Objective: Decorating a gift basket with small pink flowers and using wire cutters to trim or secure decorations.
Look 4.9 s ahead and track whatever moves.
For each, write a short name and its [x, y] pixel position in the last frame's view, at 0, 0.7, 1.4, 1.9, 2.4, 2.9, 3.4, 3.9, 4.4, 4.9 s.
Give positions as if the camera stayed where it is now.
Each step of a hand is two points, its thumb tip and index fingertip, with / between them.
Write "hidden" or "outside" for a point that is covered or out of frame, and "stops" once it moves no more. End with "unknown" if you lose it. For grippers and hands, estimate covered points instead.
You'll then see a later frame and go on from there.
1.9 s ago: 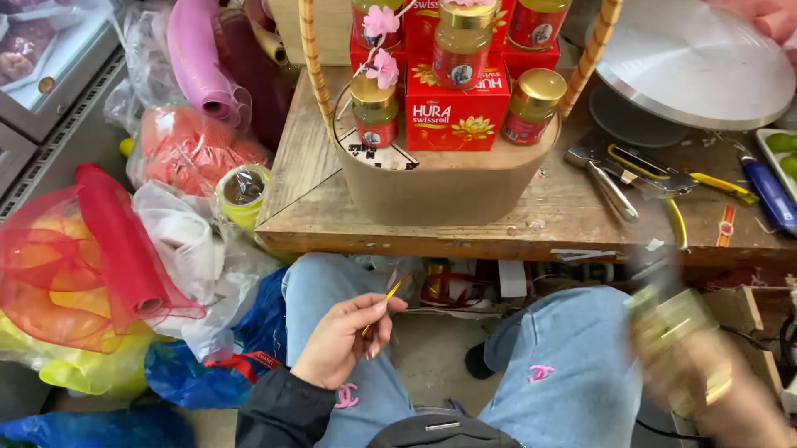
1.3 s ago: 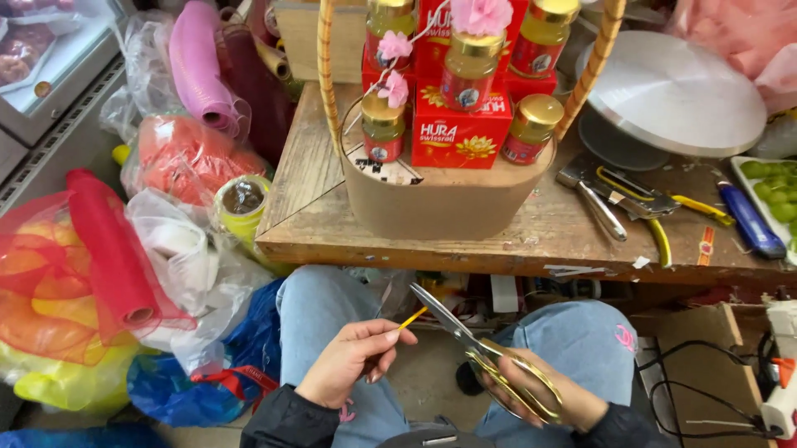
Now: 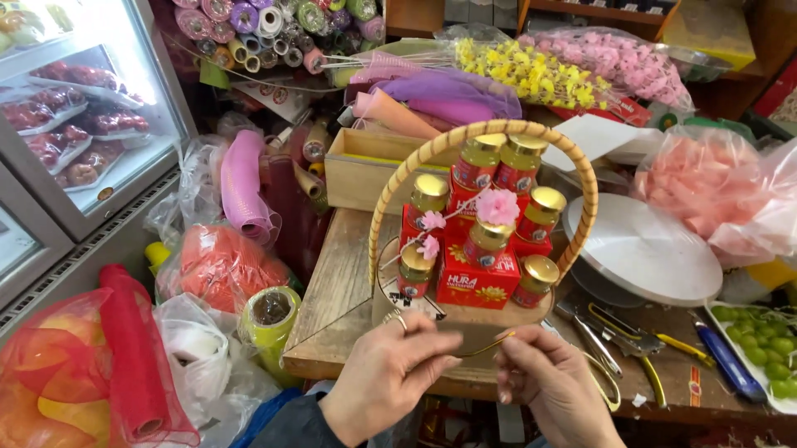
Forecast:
gold twist tie: [483, 348] [506, 339] [417, 197] [411, 184] [405, 173] [401, 175] [403, 172] [394, 163] [402, 174] [417, 179]
sprig of small pink flowers: [431, 233] [431, 232] [392, 220] [388, 219] [393, 224] [387, 223] [389, 222] [389, 223] stops
left hand: [452, 361]/[460, 337] [427, 234]/[422, 228] [387, 224]/[384, 225] [383, 225]/[380, 222] [407, 175]/[409, 165] [401, 174]/[401, 169] [403, 175]/[396, 165] [405, 174]/[394, 151] [405, 175]/[391, 125] [405, 178]/[395, 166]
right hand: [508, 342]/[504, 344] [519, 328]/[528, 321] [425, 193]/[422, 189] [395, 189]/[396, 187] [401, 187]/[399, 185] [406, 192]/[405, 179] [429, 185]/[430, 169] [417, 181]/[421, 161] [412, 186]/[421, 167] [409, 193]/[425, 173]

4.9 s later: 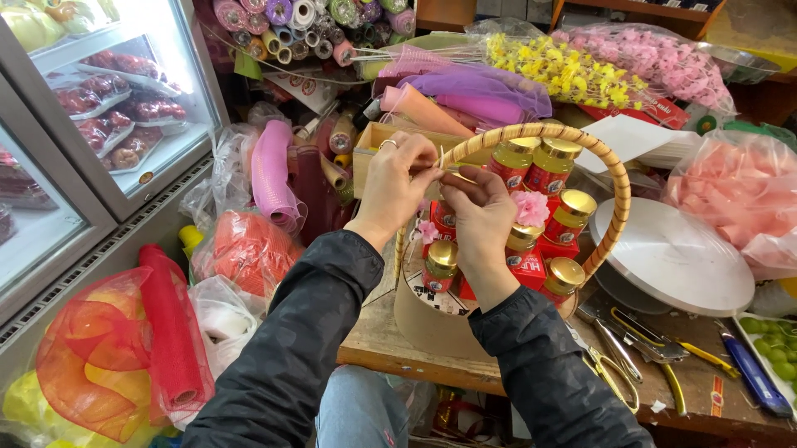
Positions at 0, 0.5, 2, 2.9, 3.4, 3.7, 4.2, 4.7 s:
gold twist tie: [453, 175] [457, 179] [445, 167] [436, 174] stops
left hand: [442, 174]/[433, 162] [435, 173]/[446, 173] [443, 164]/[443, 158] [438, 234]/[419, 221] [436, 185]/[434, 173] [435, 178]/[435, 176] [434, 178]/[435, 181] [430, 182]/[430, 177]
right hand: [445, 188]/[461, 169] [448, 197]/[463, 173] [447, 187]/[458, 168] [445, 187]/[448, 174] [439, 184]/[440, 173] [442, 186]/[436, 175] [446, 152]/[439, 137] [433, 156]/[446, 158]

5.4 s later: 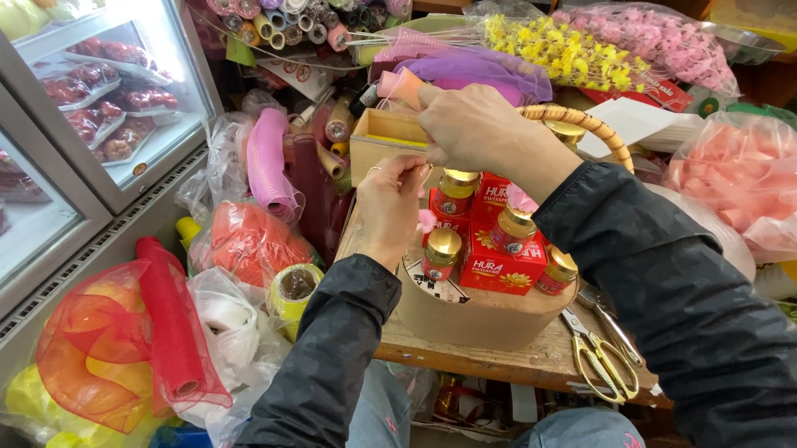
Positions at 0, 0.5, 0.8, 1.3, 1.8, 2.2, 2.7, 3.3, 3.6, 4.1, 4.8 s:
right hand: [432, 146]/[451, 143] [426, 148]/[442, 140] [423, 130]/[438, 129] [427, 145]/[437, 139] [427, 143]/[439, 144] [426, 147]/[438, 143] [425, 144]/[438, 143] [424, 146]/[436, 139] [426, 148]/[435, 142] [430, 146]/[441, 142] [431, 151]/[411, 141]

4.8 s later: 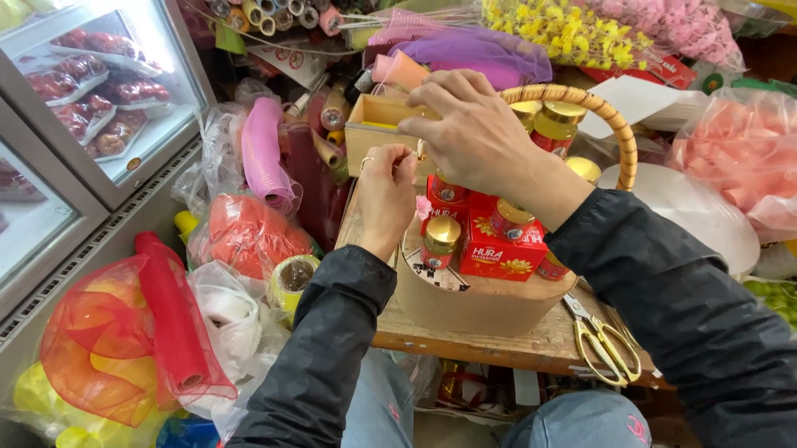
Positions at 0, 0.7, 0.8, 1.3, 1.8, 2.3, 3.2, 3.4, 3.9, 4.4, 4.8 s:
gold twist tie: [420, 153] [416, 152] [415, 151] [412, 156] [413, 156] [410, 159] stops
sprig of small pink flowers: [422, 205] [418, 204] [417, 204] [412, 196] [413, 207] [421, 189] [421, 189] [426, 187] [419, 192] stops
left hand: [408, 157]/[411, 157] [411, 159]/[413, 157] [411, 159]/[412, 157] [408, 155]/[413, 152] [407, 156]/[408, 156] [399, 146]/[407, 164] [411, 177]/[408, 177] [411, 169]/[412, 170] [405, 155]/[410, 159] [410, 155]/[413, 157] [413, 151]/[415, 155]
right hand: [426, 136]/[405, 127] [427, 157]/[417, 148] [426, 158]/[416, 149] [426, 157]/[412, 149] [427, 156]/[414, 155] [424, 158]/[411, 147] [421, 158]/[421, 150] [420, 158]/[418, 156] stops

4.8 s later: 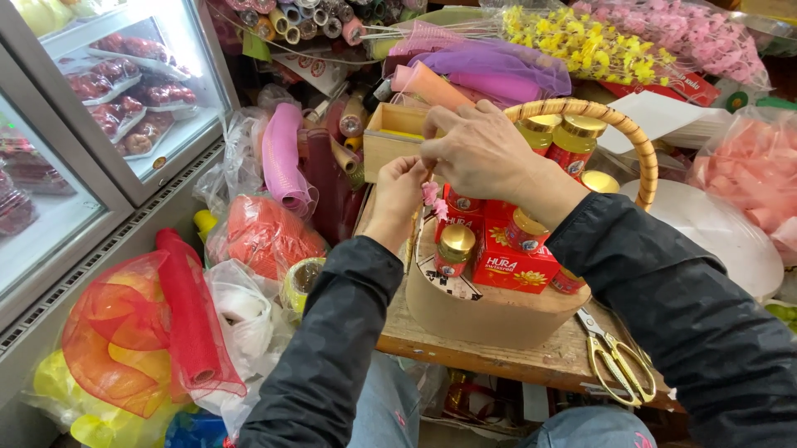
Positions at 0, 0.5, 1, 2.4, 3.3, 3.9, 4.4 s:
sprig of small pink flowers: [435, 199] [445, 202] [447, 201] [433, 198] [438, 195] [465, 192] [461, 193]
left hand: [430, 159]/[432, 163] [423, 173]/[422, 168] [446, 243]/[436, 235] [420, 237]/[417, 230] [421, 244]/[411, 234] [445, 196]/[438, 184] [437, 219]/[422, 189]
right hand: [434, 163]/[437, 166] [433, 157]/[432, 154] [441, 140]/[428, 131] [434, 167]/[435, 162] [496, 175]/[495, 154] [626, 372]/[621, 354] [629, 376]/[622, 361]

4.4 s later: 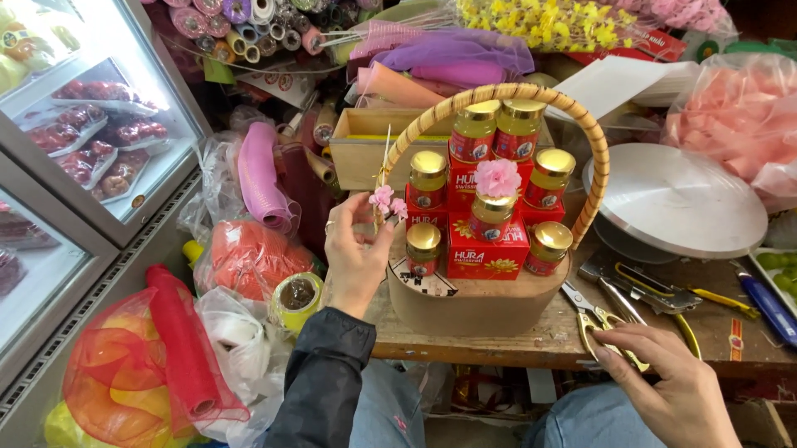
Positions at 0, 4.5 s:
left hand: [389, 226]/[369, 198] outside

